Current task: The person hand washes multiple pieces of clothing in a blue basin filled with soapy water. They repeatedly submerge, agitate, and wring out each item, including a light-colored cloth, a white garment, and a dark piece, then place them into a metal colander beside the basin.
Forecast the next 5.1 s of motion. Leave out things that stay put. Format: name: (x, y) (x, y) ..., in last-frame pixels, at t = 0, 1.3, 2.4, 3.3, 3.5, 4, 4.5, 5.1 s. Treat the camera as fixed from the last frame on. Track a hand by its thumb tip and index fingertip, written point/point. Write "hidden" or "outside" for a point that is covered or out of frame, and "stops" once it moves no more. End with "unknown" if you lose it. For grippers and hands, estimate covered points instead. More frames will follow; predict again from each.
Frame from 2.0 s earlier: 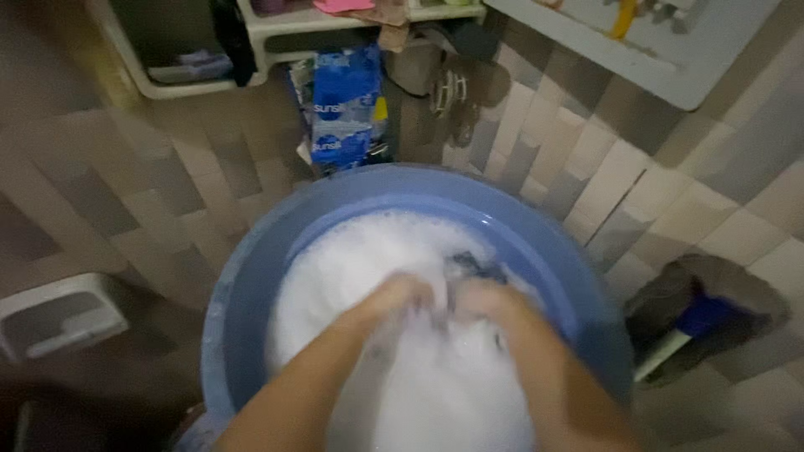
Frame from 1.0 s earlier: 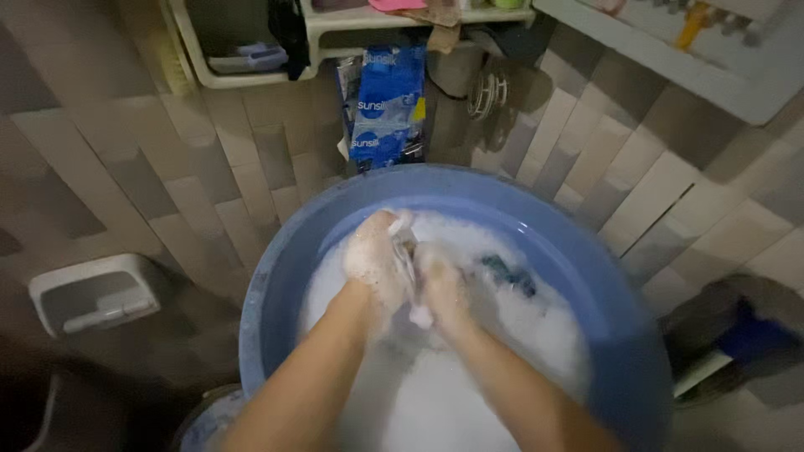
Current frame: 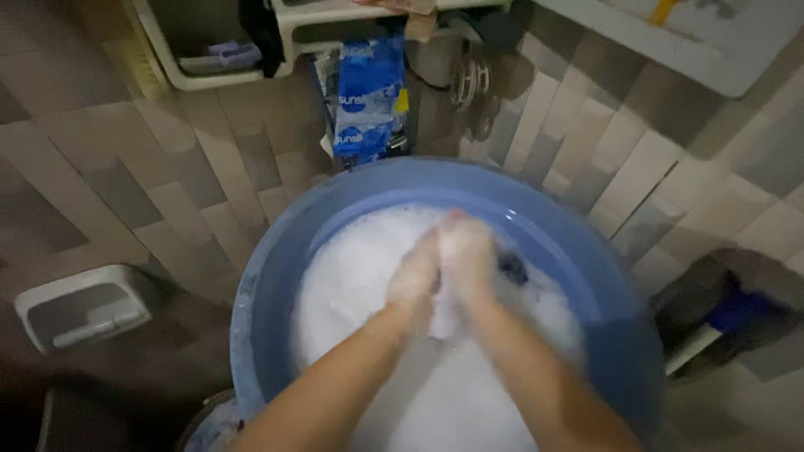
small white cloth: (443, 301) (413, 258) (453, 262) (417, 260) (418, 257) (158, 215) hidden hidden
blue-grey garment: (511, 267) (511, 267) (511, 267) (511, 267) (511, 267) (511, 267) (490, 259) (484, 258)
left hand: (433, 239)/(437, 233) (391, 210)/(393, 219) (481, 285)/(470, 260) (417, 251)/(425, 270) (419, 249)/(424, 262) (176, 244)/(187, 199) (199, 309)/(177, 288) (470, 286)/(442, 235)
right hand: (448, 223)/(454, 218) (407, 285)/(408, 263) (457, 243)/(463, 245) (415, 306)/(423, 295) (416, 305)/(422, 296) (463, 344)/(453, 291) (493, 270)/(504, 249) (495, 217)/(486, 212)

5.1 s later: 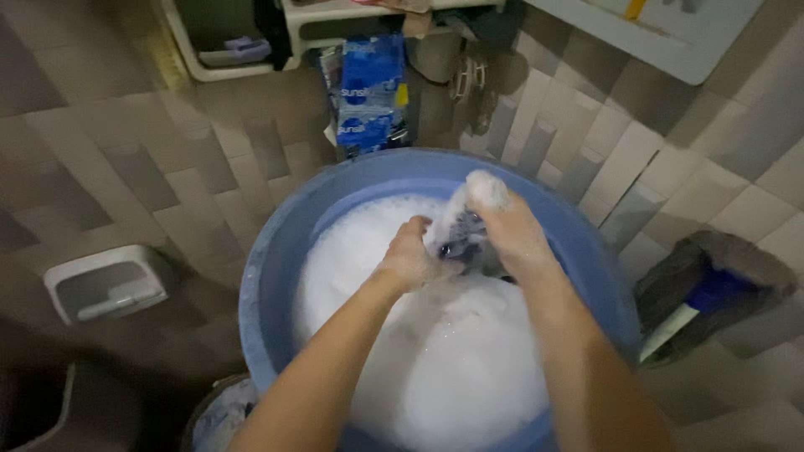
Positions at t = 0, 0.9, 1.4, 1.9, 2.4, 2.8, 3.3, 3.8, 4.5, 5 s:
blue-grey garment: (460, 232) (400, 284) (426, 269) (425, 283) (397, 272) (394, 302) (411, 252) (421, 270) (346, 254) (413, 275)
left hand: (454, 265)/(429, 220) (358, 313)/(358, 302) (382, 261)/(374, 258) (410, 221)/(425, 227) (394, 214)/(395, 224) (376, 315)/(366, 306) (414, 210)/(434, 220) (417, 218)/(433, 228) (320, 213)/(327, 215) (412, 218)/(430, 226)
right hand: (474, 200)/(467, 197) (444, 343)/(437, 318) (451, 228)/(461, 210) (419, 236)/(424, 216) (413, 270)/(410, 262) (450, 322)/(450, 320) (430, 218)/(431, 216) (437, 216)/(444, 215) (427, 216)/(417, 231) (441, 198)/(438, 224)

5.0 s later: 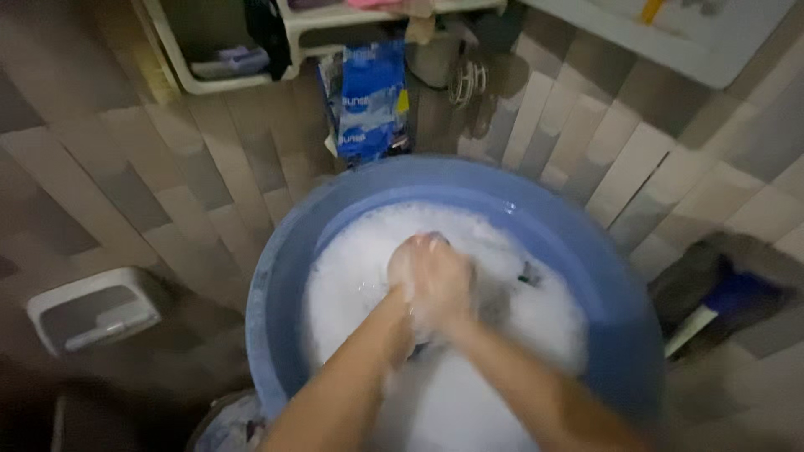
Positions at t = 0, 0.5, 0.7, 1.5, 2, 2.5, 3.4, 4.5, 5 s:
blue-grey garment: (427, 289) (422, 290) (396, 274) (447, 248) (383, 276) (438, 282) (415, 261) (403, 251) (386, 247)
left hand: (424, 228)/(443, 236) (424, 236)/(455, 246) (377, 228)/(410, 235) (431, 232)/(431, 229) (371, 244)/(370, 246) (443, 285)/(435, 278) (431, 237)/(410, 216) (376, 207)/(397, 214) (343, 190)/(363, 198)
right hand: (453, 206)/(449, 232) (440, 224)/(436, 248) (407, 253)/(410, 277) (466, 279)/(449, 242) (442, 292)/(451, 271) (442, 237)/(447, 232) (440, 268)/(431, 276) (416, 256)/(426, 244) (440, 263)/(454, 246)

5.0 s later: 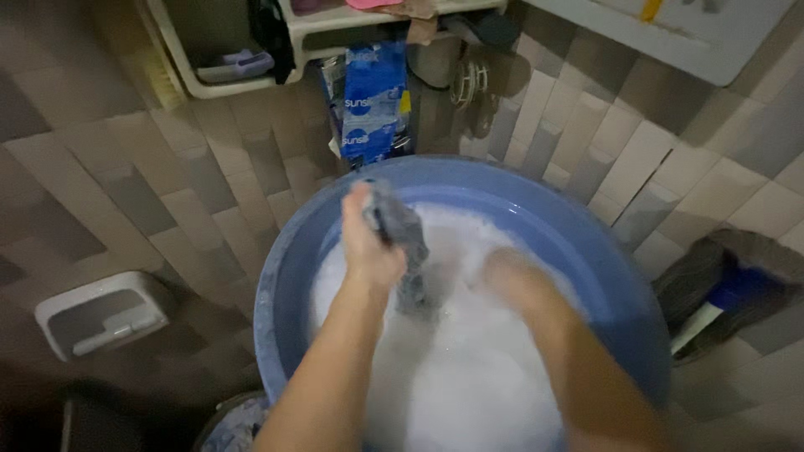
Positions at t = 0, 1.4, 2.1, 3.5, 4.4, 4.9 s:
blue-grey garment: (401, 245) (439, 265) (295, 218) hidden hidden hidden
dark patterned garment: (538, 281) (538, 281) hidden (477, 279) (448, 277) (425, 276)
left hand: (360, 187)/(379, 196) (420, 233)/(448, 244) (258, 165)/(271, 181) (484, 254)/(475, 251) (393, 202)/(390, 215) (399, 282)/(393, 275)
right hand: (453, 263)/(468, 246) (434, 251)/(439, 250) (497, 250)/(510, 245) (495, 218)/(488, 211) (508, 263)/(506, 256) (434, 289)/(444, 285)

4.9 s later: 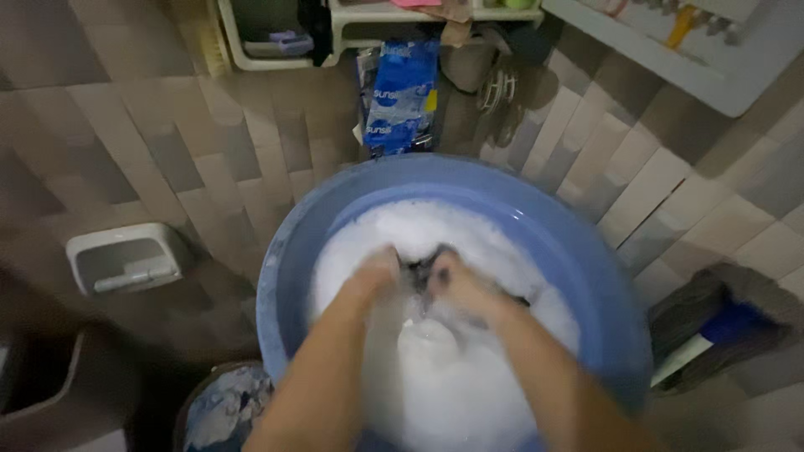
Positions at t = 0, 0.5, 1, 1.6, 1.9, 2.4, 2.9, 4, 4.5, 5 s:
dark patterned garment: (423, 271) (448, 276) (447, 241) (438, 262) (452, 237) (449, 257) hidden (456, 278) (428, 308) (467, 243)
left hand: (397, 274)/(393, 267) (435, 250)/(435, 236) (432, 214)/(429, 220) (390, 194)/(388, 185) (411, 196)/(421, 188) (411, 261)/(416, 221) (401, 282)/(400, 268) (452, 217)/(453, 218) (390, 331)/(387, 327) (415, 244)/(422, 237)
right hand: (429, 281)/(439, 279) (452, 243)/(441, 244) (484, 223)/(481, 216) (531, 250)/(529, 243) (569, 215)/(563, 188) (497, 272)/(494, 267) (487, 254)/(487, 256) (474, 218)/(477, 222) (448, 331)/(433, 314) (492, 212)/(486, 217)

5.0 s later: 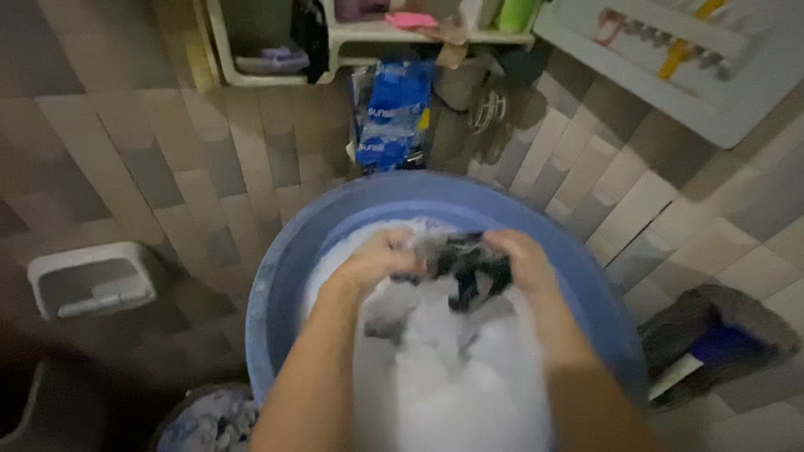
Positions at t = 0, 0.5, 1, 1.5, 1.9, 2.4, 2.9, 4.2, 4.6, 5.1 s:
dark patterned garment: (467, 266) (428, 286) (425, 294) (430, 291) (447, 273) (429, 309) (429, 259) (436, 317) (445, 264) (446, 304)
left hand: (416, 268)/(421, 261) (435, 249)/(445, 257) (393, 297)/(395, 277) (383, 284)/(385, 271) (408, 260)/(404, 218) (414, 323)/(394, 308) (410, 222)/(421, 225) (399, 330)/(393, 315) (435, 234)/(452, 243) (450, 256)/(452, 259)
right hand: (492, 235)/(485, 240) (453, 262)/(455, 264) (467, 308)/(469, 297) (473, 276)/(483, 277) (510, 251)/(524, 231) (428, 333)/(434, 331) (442, 259)/(441, 264) (425, 340)/(434, 338) (477, 236)/(471, 237) (459, 247)/(454, 255)

